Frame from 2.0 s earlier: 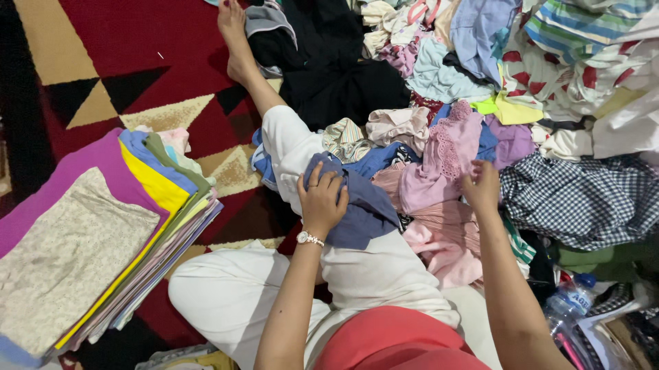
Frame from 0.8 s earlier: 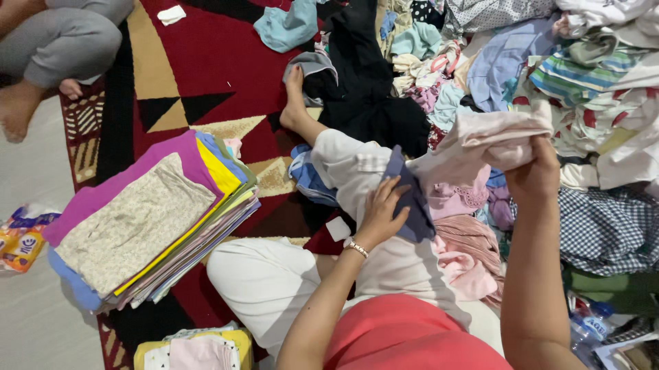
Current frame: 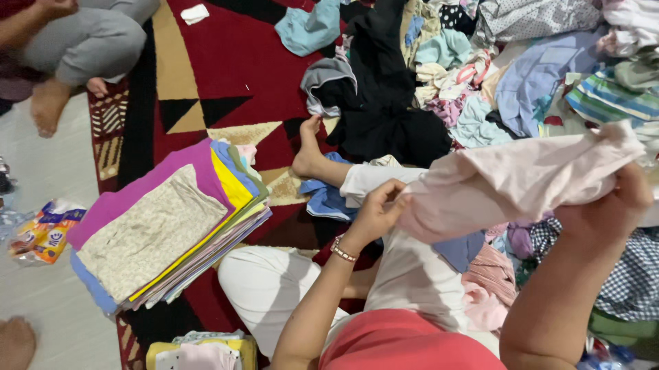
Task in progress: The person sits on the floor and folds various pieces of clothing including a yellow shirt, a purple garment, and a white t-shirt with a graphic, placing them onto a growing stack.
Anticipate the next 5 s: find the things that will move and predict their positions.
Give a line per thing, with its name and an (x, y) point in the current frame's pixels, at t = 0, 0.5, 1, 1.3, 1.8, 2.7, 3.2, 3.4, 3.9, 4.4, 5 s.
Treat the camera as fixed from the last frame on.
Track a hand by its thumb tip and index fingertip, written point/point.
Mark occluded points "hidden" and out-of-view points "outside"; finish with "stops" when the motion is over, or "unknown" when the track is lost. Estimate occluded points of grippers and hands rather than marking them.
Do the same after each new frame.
pale pink shirt: (515, 180) (439, 201) (435, 193) (446, 196) (432, 242) (244, 300) (110, 220) (37, 190) (138, 223) (145, 220) (140, 218)
left hand: (409, 195)/(408, 198) (396, 258)/(393, 246) (409, 239)/(407, 228) (405, 221)/(406, 215) (321, 231)/(341, 220) (153, 360)/(161, 329) outside outside (129, 295)/(130, 283) (145, 291)/(139, 287) (148, 234)/(126, 223)
right hand: (615, 160)/(603, 129) (528, 231)/(529, 216) (443, 236)/(450, 219) (496, 205)/(489, 200) (519, 167)/(523, 177) (355, 211)/(346, 207) (209, 105)/(185, 109) (136, 86)/(111, 93) (244, 194)/(230, 199) (256, 203)/(242, 200) (177, 221)/(165, 204)

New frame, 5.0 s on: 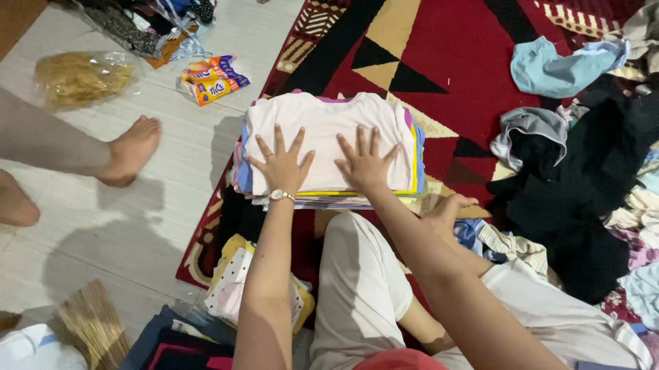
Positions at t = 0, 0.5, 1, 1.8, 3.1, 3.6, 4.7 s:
left hand: (312, 153)/(303, 130) (315, 153)/(305, 132) (328, 175)/(316, 152) (515, 336)/(534, 312) (483, 320)/(515, 306) (465, 333)/(480, 309) (611, 333)/(627, 302)
right hand: (338, 160)/(339, 137) (377, 185)/(383, 161) (430, 299)/(425, 282) outside outside outside outside

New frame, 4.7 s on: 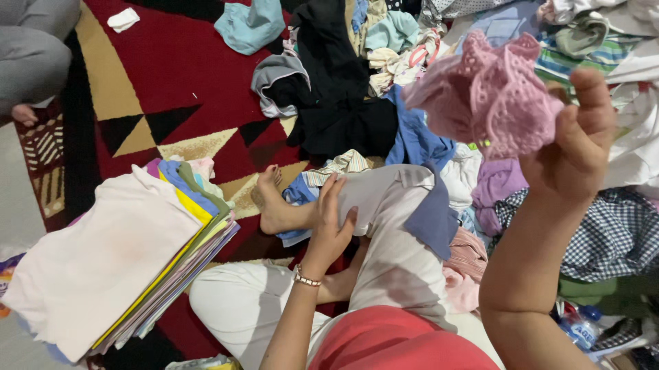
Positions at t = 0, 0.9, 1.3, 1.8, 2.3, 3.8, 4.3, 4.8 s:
pink lace-trimmed top: (489, 98) (451, 200) (409, 225) (405, 223) (420, 161) (453, 176) (435, 172) (419, 208)
left hand: (355, 208)/(346, 178) (330, 235)/(356, 221) (353, 262)/(347, 236) (390, 269)/(387, 286) (343, 201)/(338, 180) (387, 219)/(390, 222) (349, 195)/(347, 179) (352, 222)/(357, 207)
right hand: (564, 111)/(571, 78) (573, 225)/(585, 208) (456, 257)/(459, 243) (437, 170)/(444, 172) (510, 123)/(507, 130) (520, 144)/(520, 143) (541, 165)/(539, 151) (484, 190)/(487, 196)

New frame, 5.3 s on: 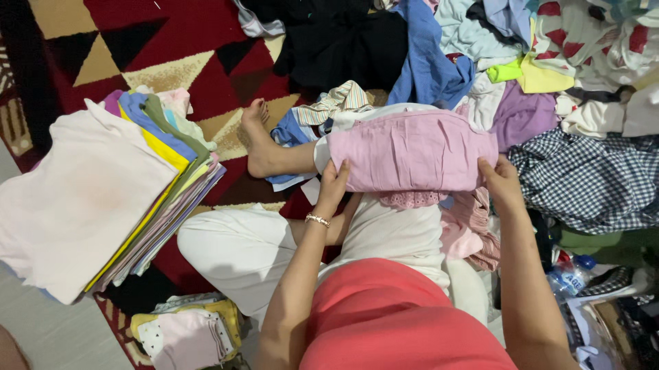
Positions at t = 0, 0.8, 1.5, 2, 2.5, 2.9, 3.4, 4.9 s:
pink lace-trimmed top: (412, 154) (407, 150) (297, 160) (95, 185) (112, 194) (106, 210) (113, 212) (101, 220)
left hand: (346, 159)/(347, 151) (371, 166)/(376, 175) (251, 199)/(259, 183) (72, 251)/(68, 234) (86, 248)/(84, 252) (97, 265)/(83, 281) (99, 270)/(87, 290) (329, 187)/(319, 159)
right hand: (479, 156)/(480, 154) (466, 168)/(467, 186) (378, 151)/(368, 134) (158, 138)/(143, 133) (175, 164)/(175, 159) (172, 182)/(178, 170) (179, 178)/(186, 169) (349, 199)/(344, 185)

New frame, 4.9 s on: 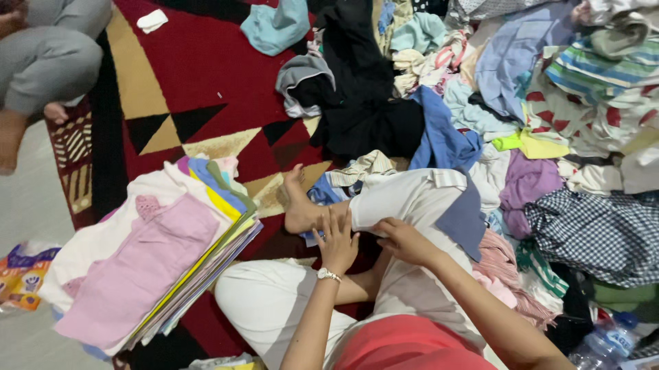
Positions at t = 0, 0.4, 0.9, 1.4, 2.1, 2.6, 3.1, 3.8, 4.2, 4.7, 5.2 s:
small white shorts: (640, 108) (640, 108) outside outside (489, 164) (346, 256) (282, 278) (300, 288) (300, 264) (294, 295) outside
left hand: (358, 235)/(349, 209) (345, 264)/(341, 240) (340, 269)/(340, 243) (341, 270)/(339, 244) (345, 224)/(341, 213) (343, 230)/(350, 223) (297, 254)/(305, 226) (269, 259)/(276, 248) (285, 248)/(295, 244) (303, 267)/(293, 250) outside/(306, 334)
right hand: (380, 244)/(374, 231) (503, 147)/(502, 140) (651, 99)/outside outside (460, 164)/(465, 148) (361, 276)/(348, 260) (330, 288)/(327, 227) (358, 215)/(348, 204) (348, 214)/(346, 211) (329, 246)/(325, 240) (374, 286)/(369, 280)

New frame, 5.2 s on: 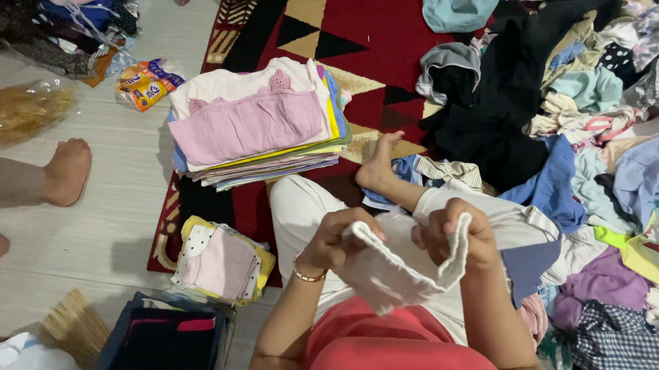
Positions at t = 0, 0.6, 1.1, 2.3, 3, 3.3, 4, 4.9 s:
small white shorts: (399, 265) (414, 248) (395, 216) (312, 221) (193, 245) (213, 254) (213, 248) (213, 248)
left hand: (333, 265)/(379, 231) (409, 231)/(406, 184) (398, 223)/(385, 207) (330, 286)/(356, 266) (211, 251)/(196, 243) (225, 258)/(216, 265) (265, 243)/(232, 241) (471, 365)/outside
right hand: (455, 235)/(451, 230) (410, 215)/(411, 190) (397, 239)/(396, 206) (328, 206)/(337, 179) (306, 259)/(300, 242) (325, 255)/(317, 242) (369, 244)/(364, 232) (493, 228)/(489, 218)

